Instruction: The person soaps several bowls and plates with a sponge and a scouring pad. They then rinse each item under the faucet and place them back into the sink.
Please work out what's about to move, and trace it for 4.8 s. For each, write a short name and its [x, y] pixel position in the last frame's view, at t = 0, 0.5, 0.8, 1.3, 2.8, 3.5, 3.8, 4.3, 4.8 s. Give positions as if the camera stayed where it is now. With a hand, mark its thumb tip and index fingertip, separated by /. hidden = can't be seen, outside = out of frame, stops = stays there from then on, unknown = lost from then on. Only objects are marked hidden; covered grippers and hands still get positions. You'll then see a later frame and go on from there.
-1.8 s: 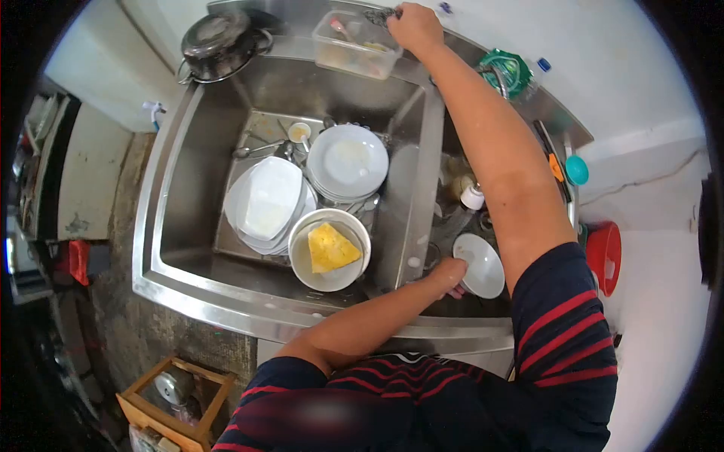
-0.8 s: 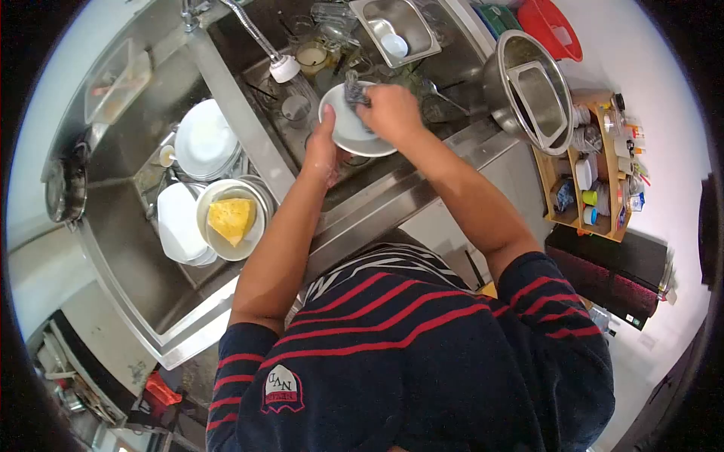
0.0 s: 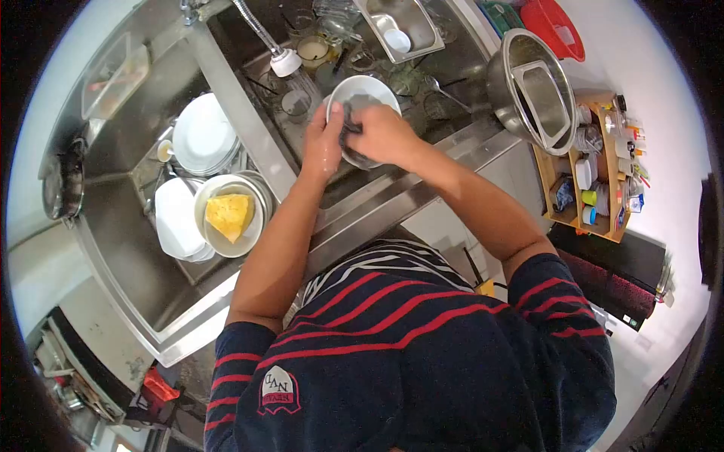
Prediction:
white bowl with floral print: [363, 119] [358, 111] [357, 117] [349, 110] [370, 119] [337, 108] [332, 106] [340, 110] [306, 107]
gray scouring pad: [351, 121] [332, 101] [346, 125] [347, 109] [333, 100] [380, 57] [138, 33] [126, 47] [116, 60]
left hand: [335, 98]/[337, 95] [323, 94]/[334, 90] [326, 96]/[332, 91] [318, 91]/[331, 87] [321, 93]/[347, 99] [344, 109]/[319, 99] [337, 108]/[313, 99] [322, 108]/[320, 117] [292, 110]/[300, 117]
right hand: [352, 129]/[357, 122] [336, 109]/[338, 93] [341, 125]/[336, 109] [360, 114]/[363, 102] [348, 104]/[351, 91] [362, 52]/[363, 36] [105, 54]/[110, 40] [323, 23]/[323, 24] [277, 42]/[272, 57]

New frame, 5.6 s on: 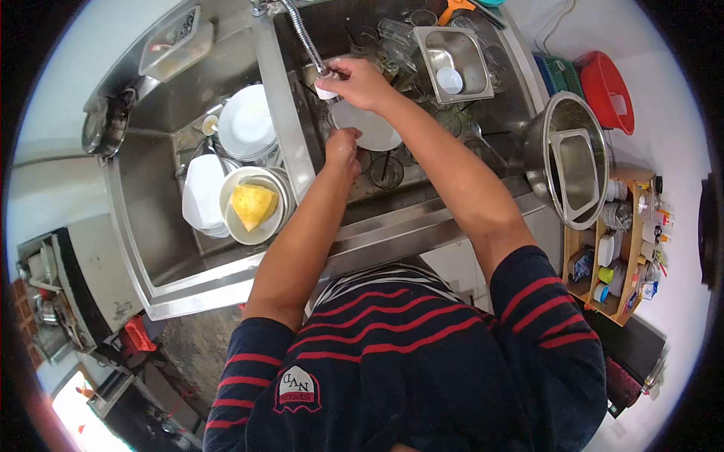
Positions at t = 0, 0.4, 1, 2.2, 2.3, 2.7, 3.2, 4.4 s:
white bowl with floral print: [366, 123] [368, 124] [355, 120] [373, 181] [371, 180] [376, 182] [280, 215] [102, 172]
flexible faucet with white spray head: [328, 87] [337, 79] [357, 68] [301, 95] stops
metal tap handle: hidden hidden hidden outside outside outside [228, 17] hidden
left hand: [359, 124]/[355, 119] [357, 130]/[354, 125] [343, 127]/[322, 110] [351, 198]/[349, 171] [352, 198]/[350, 172] [354, 197]/[351, 170] [250, 240]/[262, 221] [110, 178]/[90, 167]
right hand: [319, 82]/[324, 71] [331, 73]/[331, 64] [352, 56]/[350, 51] outside outside outside outside [249, 222]/[232, 182]

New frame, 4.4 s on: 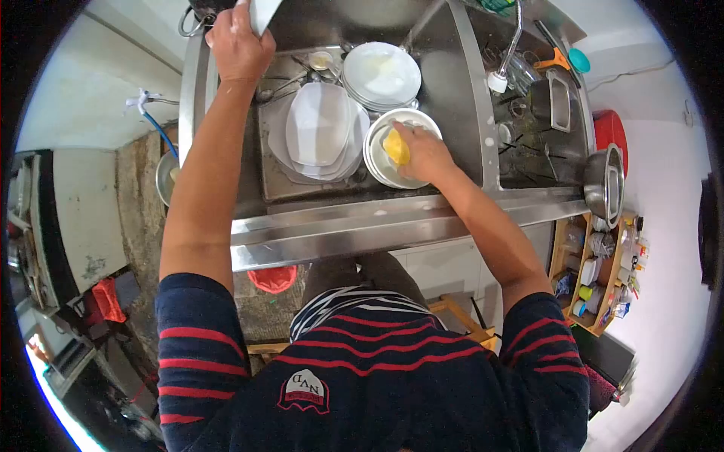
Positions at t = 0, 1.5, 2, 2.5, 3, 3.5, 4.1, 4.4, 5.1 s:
white bowl with floral print: [262, 11] [347, 84] [346, 82] [324, 84] [328, 85] [329, 81] [327, 84] [342, 72] [346, 88]
yellow sponge: [396, 146] [356, 95] [357, 92] [332, 110] [337, 110] [335, 101] [333, 106] [335, 95] [346, 97]
left hand: [261, 28]/outside [321, 62]/[329, 63] [319, 60]/[327, 64] [287, 61]/[294, 70] [301, 78]/[309, 80] [312, 77]/[320, 76] [303, 72]/[311, 74] [323, 75]/[330, 76] [316, 60]/[327, 63]
right hand: [403, 165]/[401, 119] [368, 92]/[372, 80] [361, 90]/[362, 82] [342, 119]/[336, 101] [350, 113]/[338, 100] [343, 119]/[338, 98] [343, 121]/[338, 95] [338, 117]/[337, 92] [356, 107]/[356, 91]

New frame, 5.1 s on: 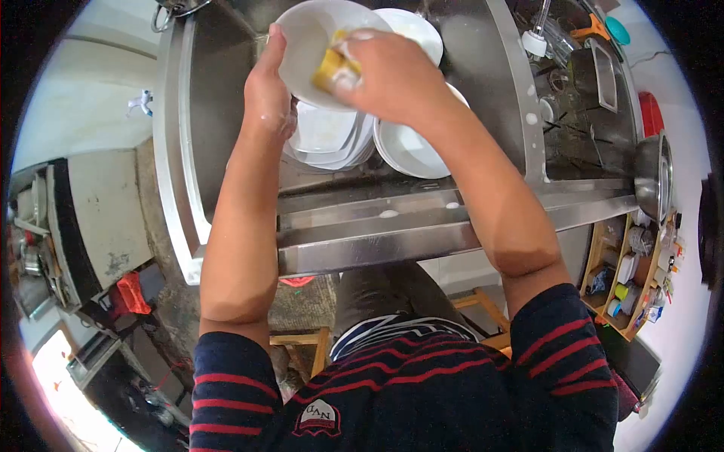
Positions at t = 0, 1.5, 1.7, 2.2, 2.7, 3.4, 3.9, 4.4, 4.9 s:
white bowl with floral print: [329, 53] [354, 70] [327, 60] [338, 56] [337, 54] [319, 66] [327, 56] [333, 62] [362, 52]
yellow sponge: [337, 66] [334, 45] [346, 83] [401, 28] [297, 58] [320, 49] [304, 36] [342, 20] [413, 7]
left hand: [277, 22]/[303, 27] [298, 23]/[334, 38] [279, 24]/[307, 38] [259, 21]/[295, 25] [279, 31]/[297, 42] [261, 39]/[292, 46] [301, 32]/[303, 46] [284, 18]/[308, 47] [305, 25]/[327, 36]
right hand: [345, 75]/[345, 55] [350, 55]/[337, 36] [356, 81]/[359, 64] [381, 54]/[350, 28] [283, 104]/[298, 47] [313, 65]/[299, 22] [294, 75]/[291, 38] [328, 35]/outside outside

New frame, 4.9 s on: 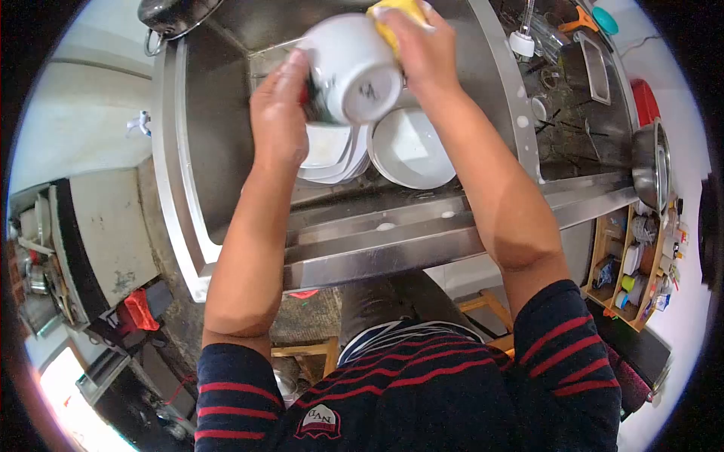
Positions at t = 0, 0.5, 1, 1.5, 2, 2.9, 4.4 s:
white bowl with floral print: [348, 70] [344, 89] [331, 79] [318, 71] [312, 81] [326, 78] [334, 75]
yellow sponge: [396, 20] [332, 51] [357, 37] [285, 81] [317, 50] [359, 40] [383, 30]
left hand: [291, 48]/[314, 57] [297, 56]/[316, 75] [272, 48]/[295, 80] [250, 65]/[279, 62] [256, 61]/[281, 58] [278, 51]/[298, 86] [296, 54]/[304, 54]
right hand: [389, 12]/outside [317, 58]/[316, 29] [352, 35]/[360, 1] [295, 94]/[289, 77] [315, 62]/[303, 48] [356, 26]/[364, 15] [373, 23]/[374, 7]

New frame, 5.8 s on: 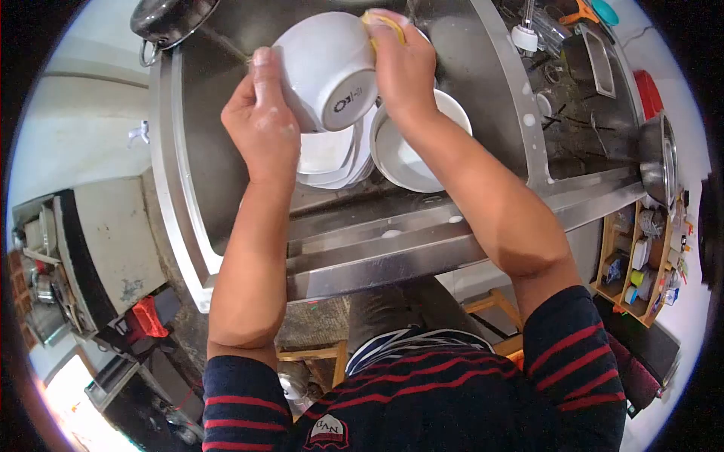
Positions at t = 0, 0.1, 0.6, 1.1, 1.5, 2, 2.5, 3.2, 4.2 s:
white bowl with floral print: [328, 71] [310, 72] [324, 75] [316, 50] [327, 70] [301, 66] [324, 61] [287, 55] [302, 77]
yellow sponge: [384, 29] [363, 36] [303, 58] [387, 55] [387, 18] [374, 42] [399, 28] [289, 89] [361, 33]
left hand: [256, 52]/[285, 67] [248, 53]/[284, 70] [288, 59]/[305, 81] [234, 66]/[263, 52] [263, 56]/[283, 55] [235, 59]/[259, 49] [262, 49]/[284, 48] [223, 72]/[265, 52] [228, 59]/[262, 50]
right hand: [377, 21]/[371, 20] [351, 35]/[352, 7] [299, 66]/[296, 38] [391, 9]/[373, 14] [367, 15]/[381, 8] [351, 27]/[352, 24] [383, 12]/[379, 12] [279, 136]/[247, 109] [369, 21]/outside

